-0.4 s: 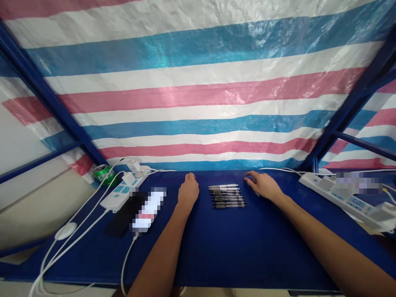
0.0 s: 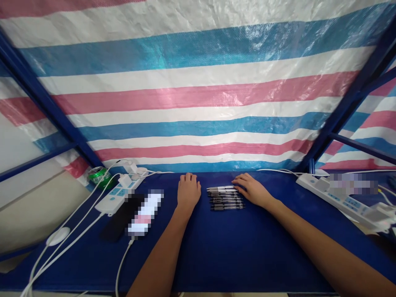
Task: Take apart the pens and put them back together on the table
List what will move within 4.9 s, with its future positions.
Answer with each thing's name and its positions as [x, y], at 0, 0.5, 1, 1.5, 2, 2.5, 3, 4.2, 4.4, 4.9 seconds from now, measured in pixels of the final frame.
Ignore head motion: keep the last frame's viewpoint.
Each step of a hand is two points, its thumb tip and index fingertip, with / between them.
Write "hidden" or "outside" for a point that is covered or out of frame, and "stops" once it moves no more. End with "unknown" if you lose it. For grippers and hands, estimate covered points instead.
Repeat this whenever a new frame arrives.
white pen barrel: [226, 187] [225, 188] [224, 185] [226, 187] [225, 186] [226, 188] [229, 187] [227, 189] [232, 187] [235, 185]
left hand: [198, 182]/[198, 179] [212, 188]/[216, 186] [214, 186]/[218, 183] [219, 190]/[222, 187] [218, 190]/[222, 186] [219, 190]/[222, 187] [219, 191]/[222, 189] [218, 192]/[220, 190] [217, 192]/[222, 188] [212, 188]/[215, 186]

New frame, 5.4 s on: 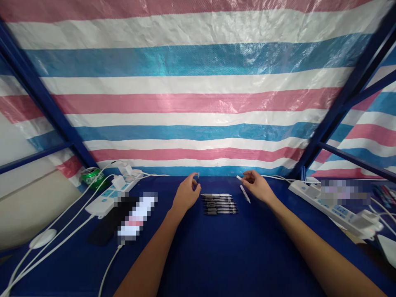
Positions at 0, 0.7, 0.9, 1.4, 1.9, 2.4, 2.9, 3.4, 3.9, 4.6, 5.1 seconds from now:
white pen barrel: [242, 180] [244, 187] [246, 190] hidden hidden hidden hidden hidden hidden hidden [251, 197]
pen grip with refill: [197, 181] [189, 189] [187, 191] [181, 197] stops
white pen barrel: [222, 196] [222, 196] [222, 196] [220, 195] [221, 192] [223, 190] [223, 192] [222, 193] [222, 195] [230, 187] [251, 179]
pen grip with refill: hidden hidden hidden hidden hidden hidden hidden hidden hidden [211, 191] [202, 182]
left hand: [199, 185]/[198, 174] [194, 190]/[191, 183] [195, 189]/[192, 183] [210, 197]/[215, 195] [216, 195]/[219, 192] [216, 194]/[218, 192] [216, 195]/[218, 194] [217, 196]/[219, 194] [217, 197]/[219, 195] [209, 193]/[211, 191] [203, 188]/[202, 170]
right hand: [242, 180]/[243, 175] [239, 190]/[238, 185] [241, 190]/[240, 189] [232, 193]/[229, 190] [229, 191]/[226, 193] [228, 193]/[227, 191] [228, 191]/[225, 191] [226, 194]/[225, 192] [226, 196]/[224, 194] [233, 190]/[227, 186] [249, 181]/[246, 173]

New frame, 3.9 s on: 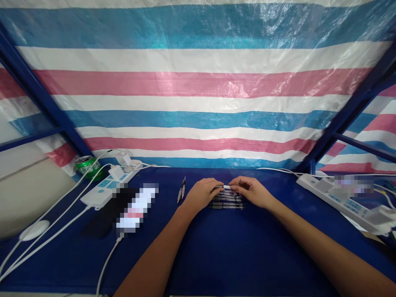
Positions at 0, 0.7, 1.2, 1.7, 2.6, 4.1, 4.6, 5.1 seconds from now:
white pen barrel: [227, 187] [237, 179] [257, 172] [259, 186] hidden hidden hidden hidden
pen grip with refill: hidden [218, 183] [209, 172] [199, 183] [189, 185] stops
clear pen barrel: [228, 192] [228, 192] [228, 192] [228, 192] [228, 190] [228, 185] [229, 184] [234, 182]
left hand: [222, 189]/[224, 187] [214, 185]/[216, 183] [207, 180]/[205, 161] [199, 179]/[201, 172] [217, 192]/[221, 186] [221, 188]/[223, 186] stops
right hand: [233, 188]/[230, 187] [240, 183]/[234, 178] [255, 174]/[252, 165] [251, 178]/[253, 179] [239, 182]/[239, 180] [234, 185]/[231, 184] stops

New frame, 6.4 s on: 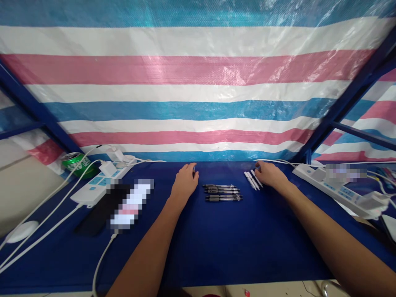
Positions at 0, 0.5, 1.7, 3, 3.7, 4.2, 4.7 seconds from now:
clear pen barrel: [225, 186] [225, 186] [225, 176] [228, 178] [246, 166] [259, 171] [258, 171]
black pen grip with refill: hidden hidden hidden [215, 180] [193, 171] [191, 179] [193, 186]
left hand: [196, 172]/[197, 165] [208, 175]/[208, 172] [216, 179]/[221, 177] [219, 182]/[223, 179] [196, 170]/[194, 161] [196, 175]/[188, 169] [193, 173]/[186, 165]
right hand: [257, 171]/[256, 168] [252, 168]/[252, 169] [232, 177]/[230, 179] [230, 180]/[228, 176] [241, 166]/[241, 156] [258, 167]/[257, 166] [256, 167]/[256, 167]

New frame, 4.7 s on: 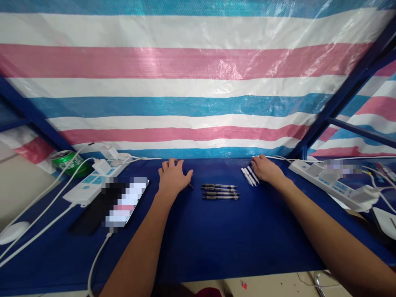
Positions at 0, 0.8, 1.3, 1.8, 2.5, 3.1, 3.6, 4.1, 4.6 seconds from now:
black pen grip with refill: [189, 183] [184, 186] hidden hidden hidden [178, 178] stops
clear pen barrel: [225, 186] [225, 186] [225, 186] [225, 186] [223, 185] [220, 177] [223, 174] stops
left hand: [190, 170]/[182, 162] [189, 183]/[179, 167] unknown
right hand: [253, 163]/[253, 164] [250, 164]/[254, 163] [247, 164]/[252, 162] [244, 165]/[243, 163] [224, 190]/[220, 187] [224, 178]/[223, 181] [225, 178]/[224, 174] [225, 178]/[223, 173] [225, 177]/[222, 171]

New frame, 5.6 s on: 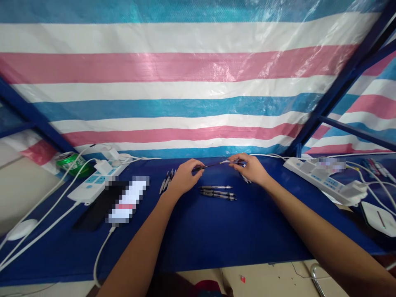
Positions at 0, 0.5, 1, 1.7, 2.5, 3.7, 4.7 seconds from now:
clear pen barrel: [230, 162] [253, 159] [255, 158] [258, 165] [258, 168] hidden hidden
black pen grip with refill: [201, 167] [189, 161] [193, 166] [181, 180] [183, 175] [183, 175] hidden
clear pen with black grip: [216, 187] [216, 187] [216, 187] [216, 187] [217, 188] [220, 175] [223, 172]
left hand: [203, 170]/[205, 168] [198, 167]/[194, 156] [196, 169]/[190, 146] [187, 171]/[186, 161] [216, 194]/[213, 188] [214, 178]/[216, 176] [209, 176]/[212, 174]
right hand: [231, 166]/[229, 161] [249, 159]/[249, 157] [251, 160]/[251, 158] [256, 161]/[257, 163] [254, 165]/[255, 166] [229, 176]/[227, 174] [232, 175]/[232, 169]

